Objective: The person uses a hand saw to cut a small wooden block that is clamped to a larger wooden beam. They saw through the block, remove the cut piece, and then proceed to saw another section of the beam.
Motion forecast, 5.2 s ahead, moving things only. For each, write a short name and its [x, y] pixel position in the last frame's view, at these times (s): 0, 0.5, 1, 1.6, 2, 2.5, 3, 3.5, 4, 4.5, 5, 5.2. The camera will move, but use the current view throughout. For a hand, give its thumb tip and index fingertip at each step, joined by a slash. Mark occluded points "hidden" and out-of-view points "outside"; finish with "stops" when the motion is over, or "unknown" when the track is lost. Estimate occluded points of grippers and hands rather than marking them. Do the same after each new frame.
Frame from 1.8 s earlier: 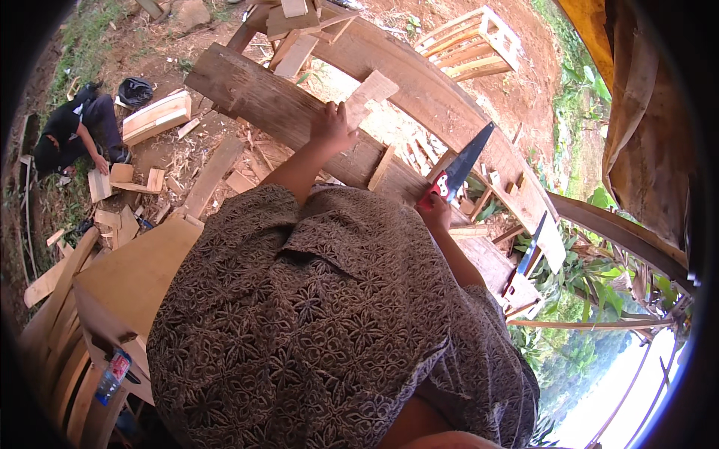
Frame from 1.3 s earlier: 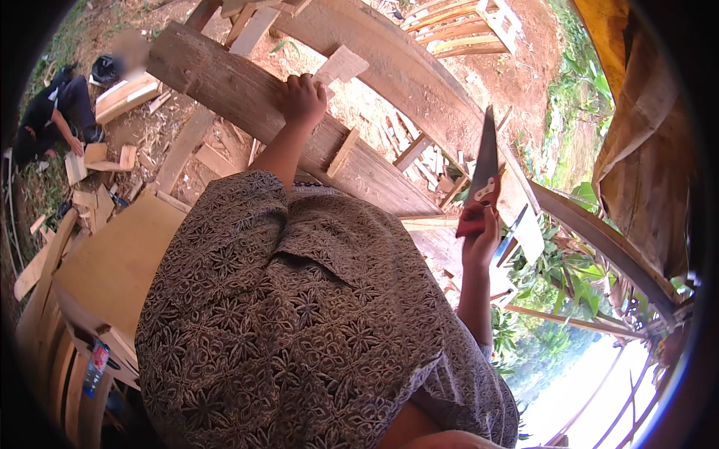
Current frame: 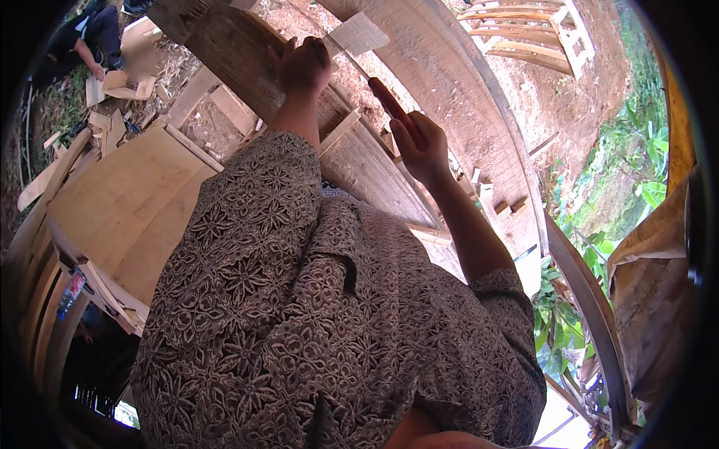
red-handled hand saw: [367, 79] [366, 95] [392, 127] [382, 116] [326, 55] [335, 74] [332, 58] [329, 64] [334, 52] [336, 49] [295, 31] [294, 29]
small pale wooden board: [339, 42] [335, 39] [332, 41] [328, 39] [326, 39] [329, 40] [330, 44] [327, 42] [335, 45] [339, 45] [327, 44] [323, 45]
right hand: [392, 122]/[406, 138] [384, 140]/[391, 140] [409, 172]/[419, 181] [403, 162]/[415, 174] [343, 98]/[359, 101] [357, 131]/[373, 134] [348, 97]/[366, 105] [349, 112]/[364, 115] [356, 94]/[359, 86] [358, 89]/[370, 99] [311, 29]/[319, 31] [321, 33]/[325, 27]

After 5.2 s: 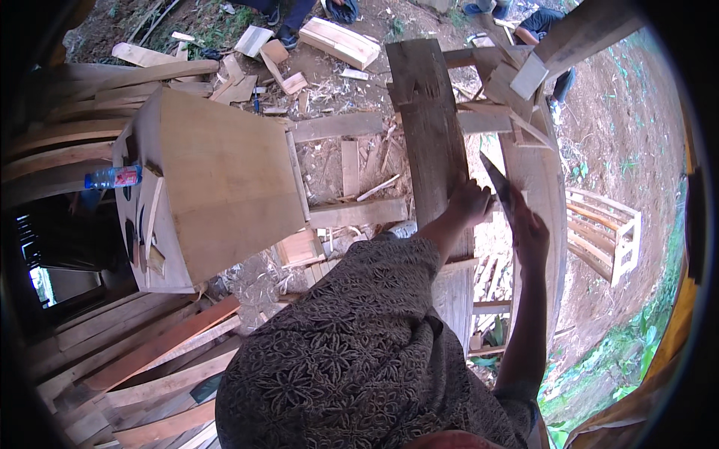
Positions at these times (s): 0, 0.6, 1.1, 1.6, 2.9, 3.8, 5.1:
red-handled hand saw: [502, 187] [505, 184] [507, 217] [518, 276] [514, 229] [508, 212] [508, 212]
right hand: [519, 210]/[518, 202] [526, 216]/[527, 205] [502, 259]/[511, 238] [514, 319]/[527, 298] [514, 269]/[527, 249] [505, 248]/[516, 232] [511, 239]/[515, 227]

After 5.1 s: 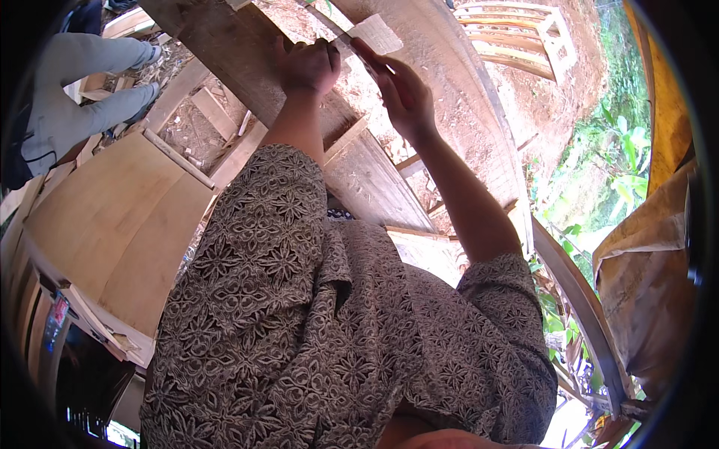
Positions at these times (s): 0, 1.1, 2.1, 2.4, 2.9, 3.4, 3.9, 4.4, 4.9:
red-handled hand saw: [354, 47] [373, 90] [353, 53] [370, 80] [402, 132] [440, 118] [411, 131] [512, 202] [493, 220]
small pale wooden board: [352, 43] [368, 72] [366, 85] [371, 75] [377, 75] [375, 79] [377, 79] [367, 60] [365, 64]
left hand: [331, 46]/[320, 49] [356, 70]/[345, 68] [359, 76]/[344, 82] [359, 75]/[345, 83] [359, 71]/[345, 79] [361, 78]/[346, 84] [356, 80]/[344, 86] [342, 67]/[329, 70] [342, 64]/[328, 72]
right hand: [378, 75]/[378, 59] [388, 80]/[386, 60] [353, 43]/[351, 33] [411, 97]/[412, 76] [434, 154]/[434, 130] [478, 169]/[477, 144] [425, 207]/[425, 174] [442, 201]/[451, 171] [445, 219]/[454, 191]

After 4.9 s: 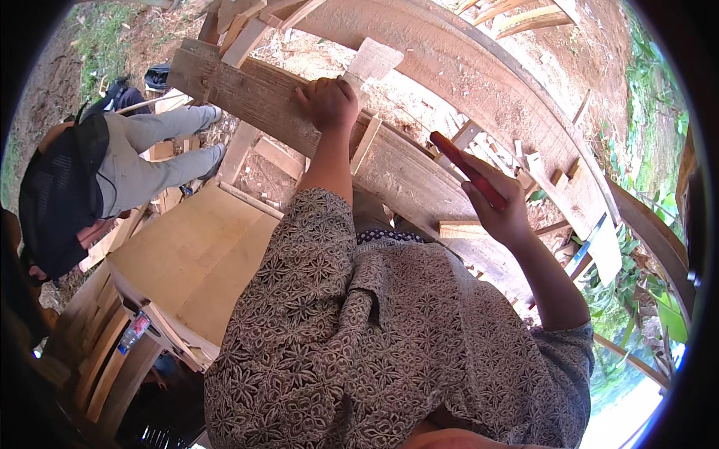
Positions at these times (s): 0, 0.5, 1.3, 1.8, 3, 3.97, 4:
red-handled hand saw: [429, 135] [420, 91] [595, 221] [486, 154] [468, 153] stops
small pale wooden board: [362, 71] [362, 72] [379, 122] [326, 150] [315, 178] [279, 187] [278, 187]
left hand: [340, 79]/[335, 90] [344, 81]/[338, 92] [359, 117]/[338, 112] [320, 146]/[319, 150] [299, 182]/[305, 182] [260, 199]/[258, 205] [258, 197]/[256, 204]
right hand: [466, 187]/[460, 151] [468, 133]/[463, 104] [567, 249]/[598, 209] [418, 176]/[443, 154] [335, 111]/[353, 102] [302, 114]/[314, 104] [301, 112]/[312, 103]

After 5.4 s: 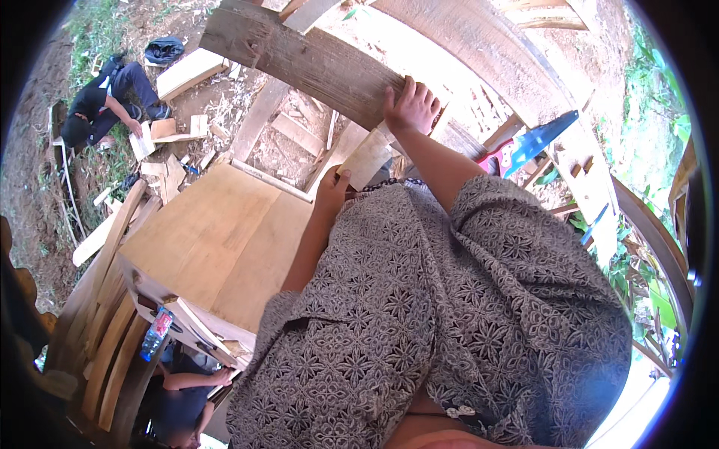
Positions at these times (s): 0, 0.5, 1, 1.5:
small pale wooden board: [371, 154] [364, 132] [458, 141] [455, 232]
short wooden offcut: hidden hidden [517, 158] [540, 252]
left hand: [348, 170]/[350, 167] [322, 143]/[327, 132] [454, 185]/[455, 130] [449, 238]/[469, 222]
right hand: [389, 89]/[411, 78] [404, 127]/[424, 90] [498, 166]/[528, 166] [553, 257]/[543, 219]

